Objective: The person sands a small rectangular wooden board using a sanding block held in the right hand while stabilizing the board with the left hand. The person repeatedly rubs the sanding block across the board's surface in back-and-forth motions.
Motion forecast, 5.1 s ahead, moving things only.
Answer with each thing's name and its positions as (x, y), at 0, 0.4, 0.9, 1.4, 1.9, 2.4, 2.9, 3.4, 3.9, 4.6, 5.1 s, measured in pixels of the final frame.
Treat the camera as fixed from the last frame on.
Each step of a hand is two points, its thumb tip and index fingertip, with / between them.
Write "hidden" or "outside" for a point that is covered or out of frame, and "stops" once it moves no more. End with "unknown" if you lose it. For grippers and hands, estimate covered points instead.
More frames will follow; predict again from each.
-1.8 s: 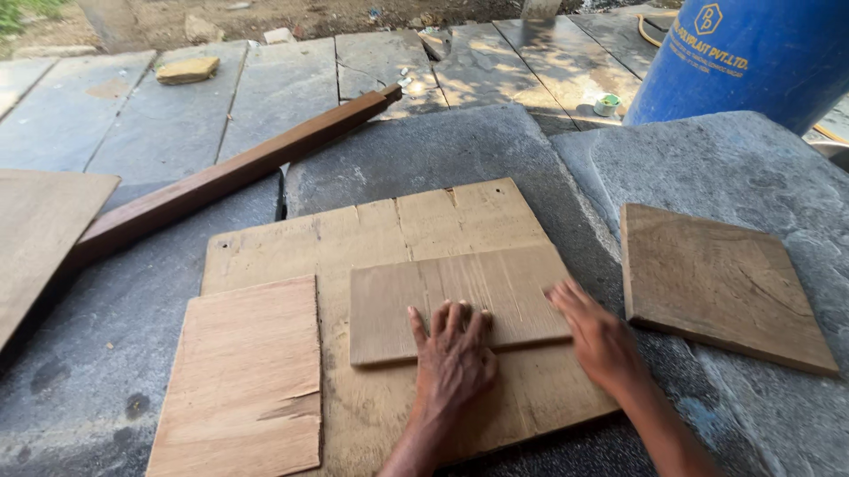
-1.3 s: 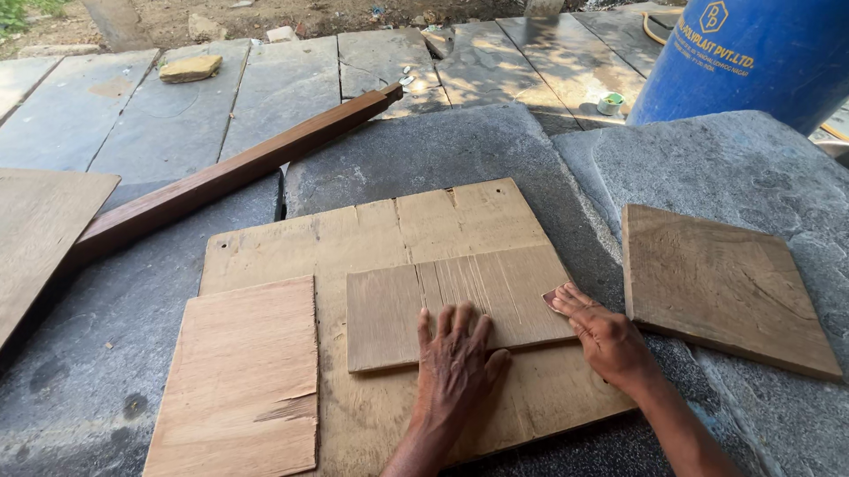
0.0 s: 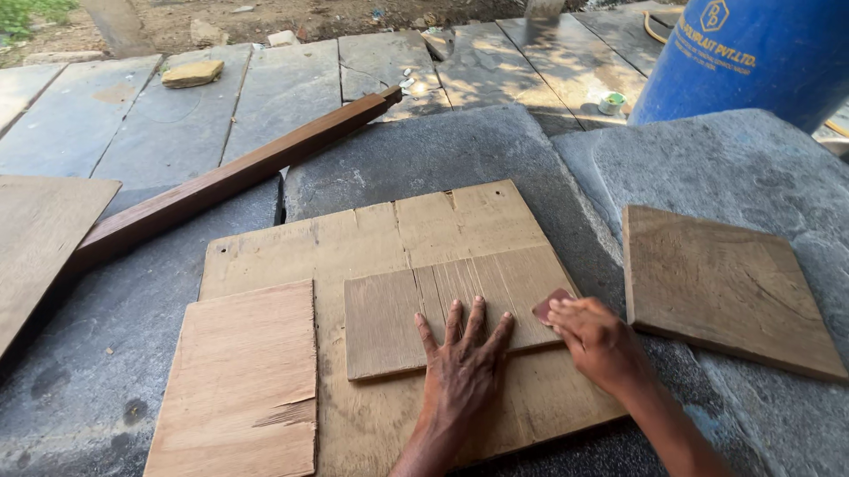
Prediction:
small reddish-brown sandpaper pad: (553, 307) (523, 269) (523, 251) (513, 253) (482, 267) (477, 272) (538, 250) (499, 281) (528, 254) (500, 281) (526, 285)
left hand: (505, 349)/(507, 314) (501, 347)/(505, 313) (496, 356)/(499, 312) (502, 351)/(485, 317) (500, 356)/(488, 319) (503, 361)/(486, 322) (504, 355)/(483, 318) (504, 359)/(483, 323) (506, 357)/(479, 313) (509, 356)/(463, 310) (505, 355)/(461, 310)
right hand: (556, 320)/(550, 312) (530, 280)/(525, 274) (524, 260)/(516, 264) (501, 263)/(504, 259) (502, 268)/(491, 268) (494, 267)/(477, 270) (533, 257)/(529, 250) (523, 278)/(508, 281) (522, 270)/(514, 265) (526, 291)/(505, 289) (545, 297)/(525, 282)

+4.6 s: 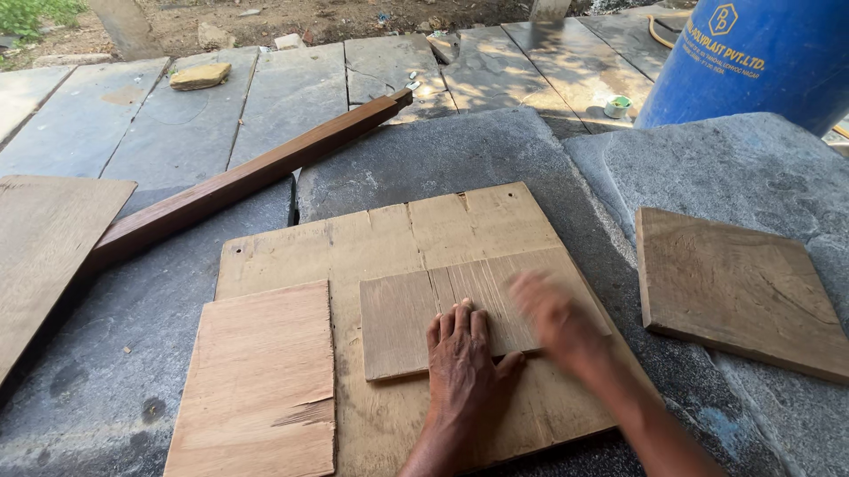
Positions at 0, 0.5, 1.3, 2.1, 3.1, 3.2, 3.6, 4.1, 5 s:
small reddish-brown sandpaper pad: (515, 282) (540, 287) (511, 339) (575, 306) (504, 266) (493, 274) (543, 247) (524, 272) (553, 274)
left hand: (524, 357)/(477, 311) (520, 356)/(476, 310) (498, 352)/(479, 306) (494, 364)/(478, 312) stops
right hand: (540, 293)/(519, 290) (559, 298)/(539, 283) (541, 340)/(529, 343) (580, 334)/(572, 312) (522, 280)/(519, 288) (523, 276)/(512, 285) (538, 260)/(532, 251) (538, 277)/(531, 268) (560, 291)/(555, 273)

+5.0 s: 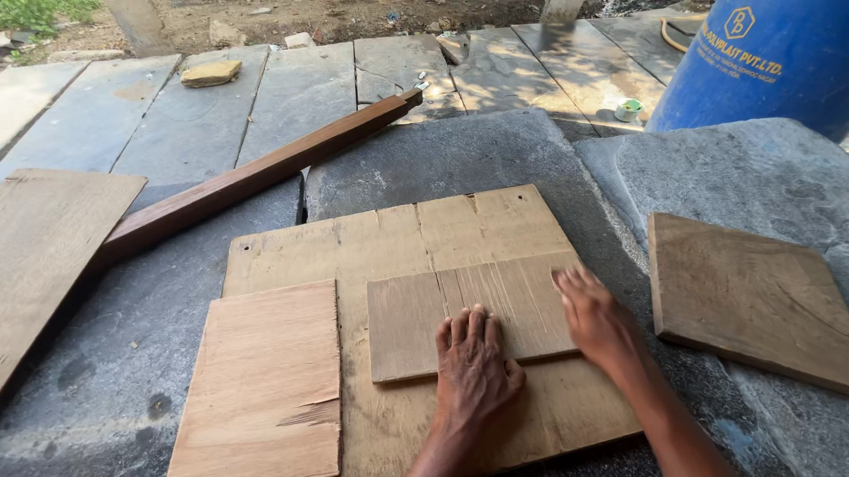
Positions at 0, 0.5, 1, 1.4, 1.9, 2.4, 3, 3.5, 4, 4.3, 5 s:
small reddish-brown sandpaper pad: (560, 277) (504, 286) (547, 254) (504, 300) (526, 305) (576, 310) (576, 308) (553, 317) (528, 327) (543, 324) (521, 289)
left hand: (505, 364)/(485, 317) (508, 364)/(491, 321) (507, 365)/(488, 321) (506, 362)/(486, 315) (506, 363)/(488, 317) (503, 361)/(486, 316) (503, 359)/(487, 315) (513, 354)/(504, 302) (516, 343)/(517, 326) (539, 330)/(529, 315) (519, 295)/(524, 282)
right hand: (567, 294)/(562, 276) (521, 291)/(516, 291) (551, 270)/(544, 285) (539, 298)/(524, 301) (545, 313)/(531, 302) (571, 339)/(562, 337) (578, 337)/(570, 318) (524, 340)/(510, 321) (543, 307)/(536, 293) (559, 310)/(544, 294) (571, 311)/(553, 303)

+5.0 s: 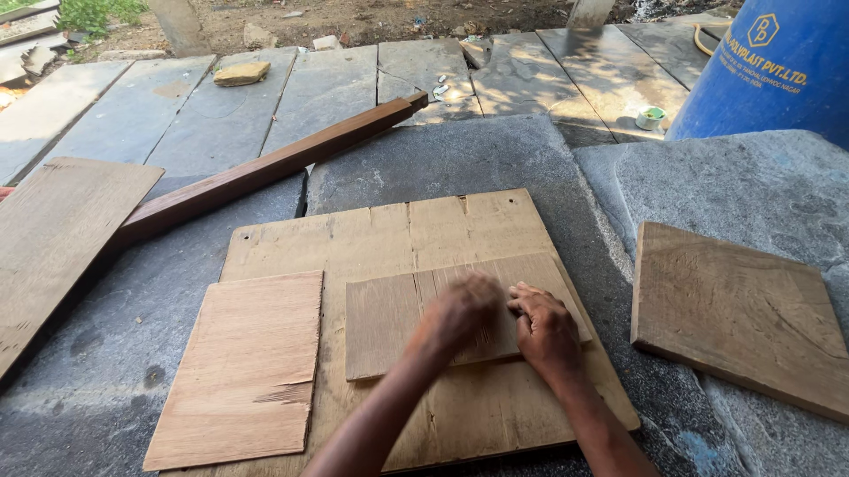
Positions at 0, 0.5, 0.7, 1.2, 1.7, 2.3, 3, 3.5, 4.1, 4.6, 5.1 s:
small reddish-brown sandpaper pad: (486, 289) (454, 268) (463, 271) (511, 285) (465, 273) (457, 272) (445, 283) (466, 320) (480, 324) (420, 283) (481, 334)
left hand: (483, 294)/(490, 282) (484, 288)/(501, 278) (477, 292)/(472, 254) (504, 286)/(513, 279) (443, 278)/(463, 262) (441, 278)/(454, 259) (429, 295)/(426, 291) (436, 328)/(455, 301) (455, 321)/(482, 303) (404, 295)/(415, 269) (468, 331)/(488, 307)

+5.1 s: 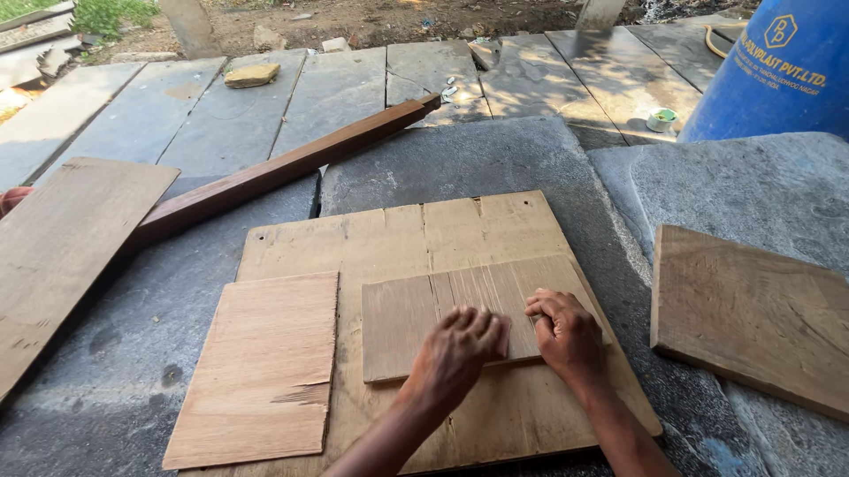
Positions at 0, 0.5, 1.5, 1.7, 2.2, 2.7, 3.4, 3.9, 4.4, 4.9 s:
small reddish-brown sandpaper pad: (497, 337) (449, 288) (453, 316) (456, 324) (446, 318) (432, 299) (454, 323) (413, 316) (408, 300) (382, 312)
left hand: (483, 333)/(504, 309) (445, 305)/(457, 277) (419, 313)/(433, 301) (422, 322)/(438, 303) (420, 326)/(437, 304) (408, 317)/(423, 295) (423, 334)/(446, 305) (375, 328)/(390, 313) (390, 308)/(405, 292) (358, 319)/(376, 294)

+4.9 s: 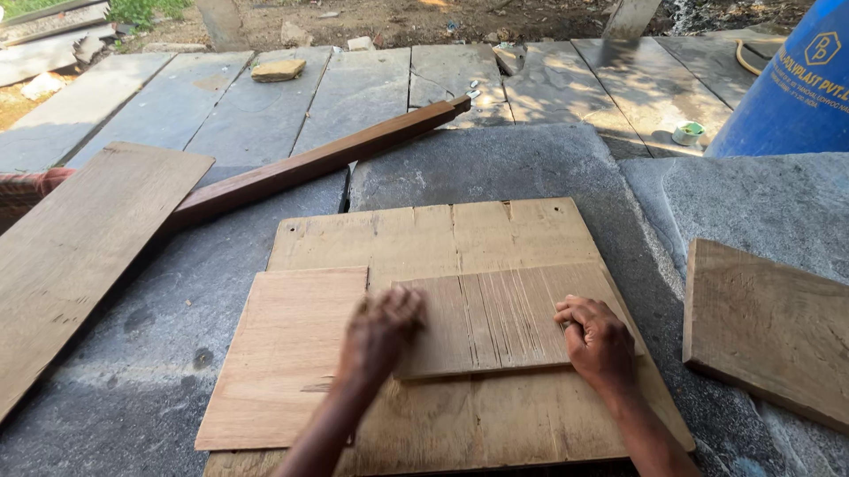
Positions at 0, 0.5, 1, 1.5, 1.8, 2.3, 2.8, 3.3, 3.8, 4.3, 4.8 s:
small grooved rectangular wooden board: (509, 319) (505, 315) (501, 318) (492, 320) stops
small reddish-brown sandpaper pad: (415, 309) (459, 339) (432, 330) (396, 320) (390, 312) (385, 303) (378, 303) (367, 313) (380, 306) (384, 302) (383, 294)
left hand: (391, 314)/(409, 291) (431, 348)/(457, 326) (404, 336)/(390, 289) (395, 358)/(375, 291) (393, 359)/(367, 291) (400, 356)/(359, 289) (393, 361)/(366, 293) (391, 359)/(363, 292) (393, 357)/(364, 291) stops
right hand: (577, 321)/(563, 321) (510, 346)/(512, 314) (444, 332)/(430, 323) (409, 319)/(400, 313) (410, 306)/(391, 299) (402, 296)/(381, 291) (393, 295)/(368, 293) (379, 289)/(367, 295) (384, 296)/(391, 313) (409, 300)/(397, 307) (390, 300)/(380, 296)

